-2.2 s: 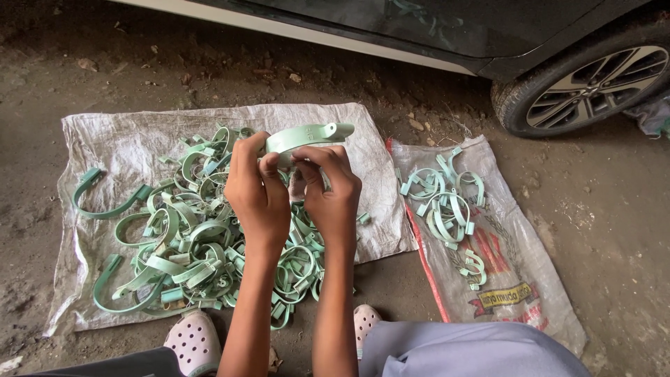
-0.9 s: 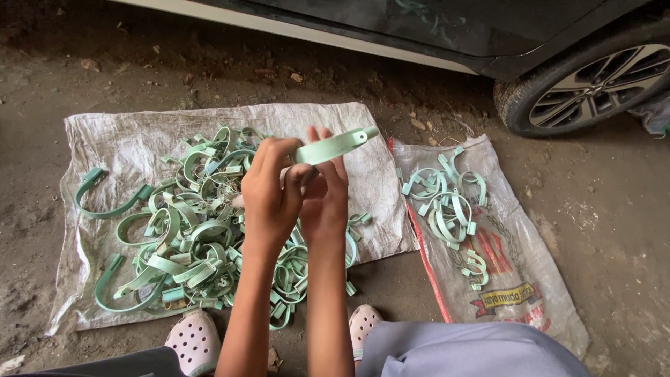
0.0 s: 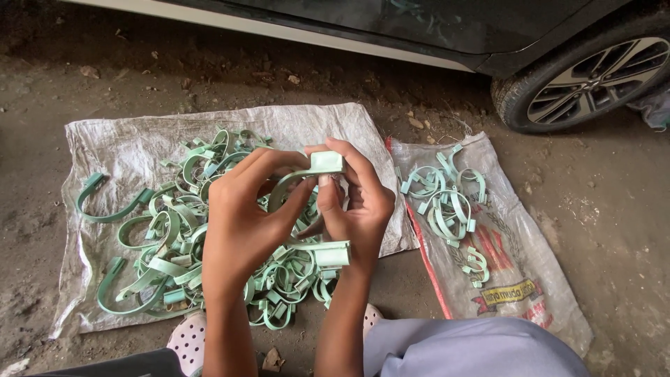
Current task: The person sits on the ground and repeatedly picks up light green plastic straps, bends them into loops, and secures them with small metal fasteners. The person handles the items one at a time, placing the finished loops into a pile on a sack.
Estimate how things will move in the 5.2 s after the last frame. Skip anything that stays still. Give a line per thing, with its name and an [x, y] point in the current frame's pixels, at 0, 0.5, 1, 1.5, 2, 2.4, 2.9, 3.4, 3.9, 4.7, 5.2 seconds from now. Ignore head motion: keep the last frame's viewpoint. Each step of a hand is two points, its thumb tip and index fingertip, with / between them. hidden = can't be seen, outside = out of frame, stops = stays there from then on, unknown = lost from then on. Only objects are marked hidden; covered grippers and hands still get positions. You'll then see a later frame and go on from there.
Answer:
light green curved plastic strap: [277, 199] [287, 196] [282, 205] [286, 216] [292, 216] [291, 218] [293, 212] [302, 213] [302, 208] [292, 217] [293, 217]
small pink cloth: [312, 220] [319, 216] [341, 186] [347, 184] [332, 206] [329, 200] [320, 193] [326, 201] [327, 196] [331, 202] [323, 213]
left hand: [309, 181]/[309, 172] [314, 180]/[312, 176] [301, 176]/[293, 169] [312, 185]/[302, 182] [325, 186]/[310, 183] [325, 177]/[312, 181] [319, 174]/[308, 176] [329, 175]/[320, 176] [318, 163]/[317, 182] [313, 167]/[313, 180] [313, 161]/[314, 178]
right hand: [323, 175]/[328, 143] [327, 178]/[335, 136] [321, 167]/[331, 150] [325, 166]/[329, 162] [332, 172]/[341, 175] [330, 168]/[339, 170] [318, 165]/[330, 158] [330, 162]/[338, 163] [349, 148]/[354, 150] [351, 171]/[354, 171] [329, 167]/[334, 170]

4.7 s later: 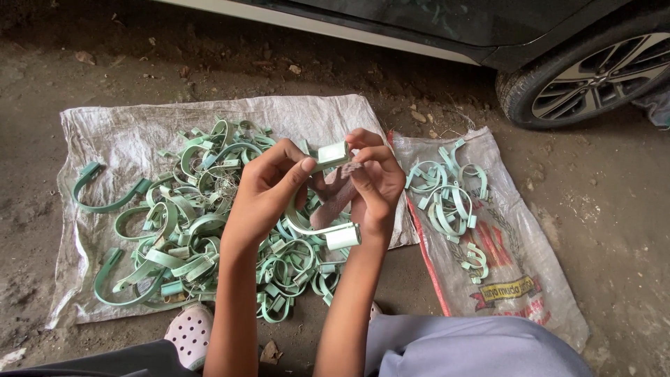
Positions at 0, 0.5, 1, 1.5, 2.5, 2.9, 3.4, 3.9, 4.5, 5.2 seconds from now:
light green curved plastic strap: [292, 213] [293, 213] [301, 203] [295, 194] [307, 213] [328, 214] [364, 207] [481, 297] [510, 315] [510, 315]
small pink cloth: [333, 197] [324, 209] [323, 206] [323, 205] [341, 184] [376, 189] [382, 210] [455, 302] [484, 324] [354, 212]
left hand: [316, 161]/[315, 175] [315, 155]/[316, 172] [326, 176]/[317, 171] [324, 176]/[313, 172] [323, 175]/[317, 180] [356, 174]/[352, 180] [390, 187]/[381, 185] [448, 213]/[445, 208] [468, 231]/[459, 228] [343, 174]/[340, 168]
right hand: [355, 166]/[358, 165] [332, 161]/[338, 164] [331, 159]/[334, 161] [324, 163]/[328, 167] [336, 158]/[341, 165] [391, 156]/[396, 158] [396, 189]/[402, 186] [498, 322]/[501, 324] [508, 350]/[514, 352] [382, 169]/[385, 172]

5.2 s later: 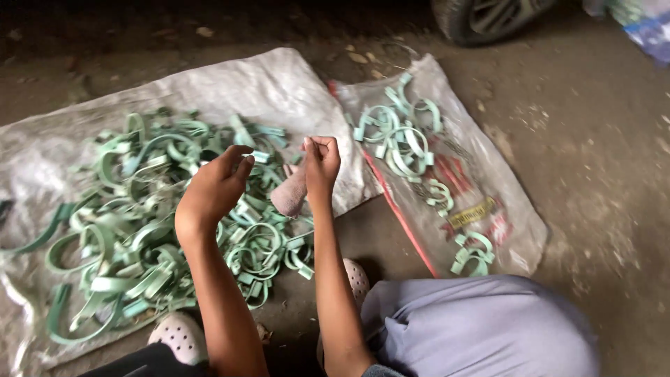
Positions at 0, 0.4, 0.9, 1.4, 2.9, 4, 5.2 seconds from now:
light green curved plastic strap: hidden [221, 192] [202, 103] [154, 107] [203, 147] [141, 146] [179, 142]
small pink cloth: [291, 192] [265, 208] [228, 149] [202, 168] [244, 152] [149, 173] [213, 192]
left hand: [252, 162]/[253, 154] [152, 174]/[160, 163] [164, 150]/[157, 121] [154, 152]/[136, 118] [176, 161]/[185, 140] [133, 171]/[135, 142] [151, 164]/[158, 139]
right hand: [308, 140]/[312, 141] [209, 186]/[222, 181] [202, 144]/[204, 134] [214, 147]/[200, 134] [238, 130]/[237, 129] [177, 155]/[137, 132] [222, 138]/[205, 115]

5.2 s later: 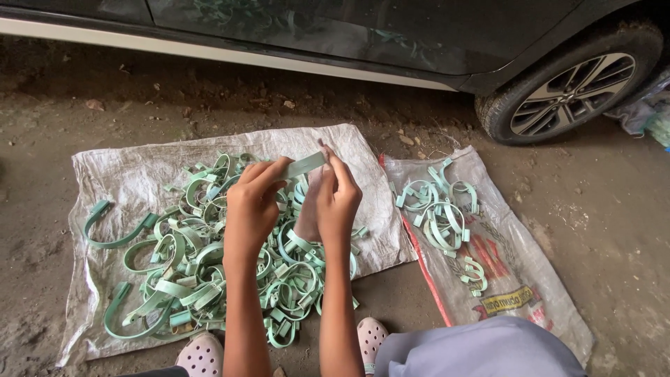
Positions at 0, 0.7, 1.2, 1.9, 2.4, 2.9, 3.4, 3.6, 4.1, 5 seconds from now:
light green curved plastic strap: [301, 167] [288, 166] [305, 158] [313, 168] [341, 175] [322, 179] [308, 174] [313, 173] [316, 175] [318, 174]
small pink cloth: [311, 209] [305, 211] [301, 224] [312, 210] [337, 206] [345, 157] [330, 161] [338, 165] [337, 161] [350, 174]
left hand: [278, 178]/[292, 161] [274, 181]/[281, 161] [288, 181]/[294, 161] [301, 185]/[309, 165] [327, 196]/[324, 176] [308, 183]/[314, 169] [293, 184]/[297, 170] [290, 184]/[297, 172] [300, 187]/[307, 173] [312, 182]/[309, 154]
right hand: [330, 170]/[323, 151] [308, 175]/[298, 152] [321, 175]/[312, 153] [337, 177]/[329, 160] [363, 175]/[361, 156] [350, 165]/[350, 155] [340, 165]/[337, 156] [345, 165]/[344, 156] [348, 164]/[341, 157] [364, 170]/[353, 165]

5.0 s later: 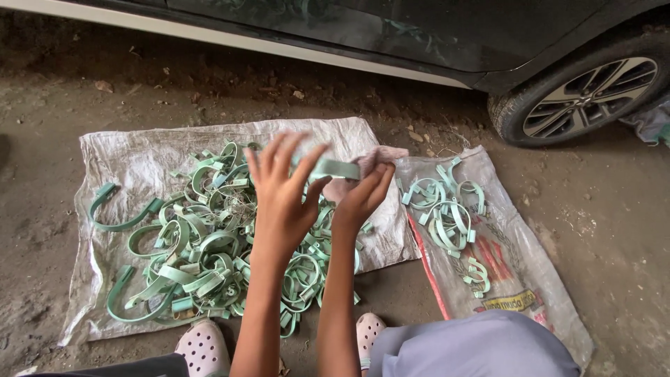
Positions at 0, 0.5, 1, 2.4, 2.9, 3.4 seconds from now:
light green curved plastic strap: [331, 169] [296, 148] [275, 147] [306, 185] [303, 168] [310, 174]
small pink cloth: [363, 170] [357, 158] [321, 181] [305, 170] [298, 173] [324, 148]
left hand: [325, 176]/[324, 148] [336, 171]/[328, 158] [277, 162]/[288, 144] [314, 195]/[309, 191] [318, 189]/[312, 184] [316, 192]/[313, 177]
right hand: [378, 167]/[367, 160] [368, 159]/[357, 159] [354, 158]/[344, 167] [316, 166]/[316, 171] [312, 159]/[303, 167] [331, 156]/[330, 149]

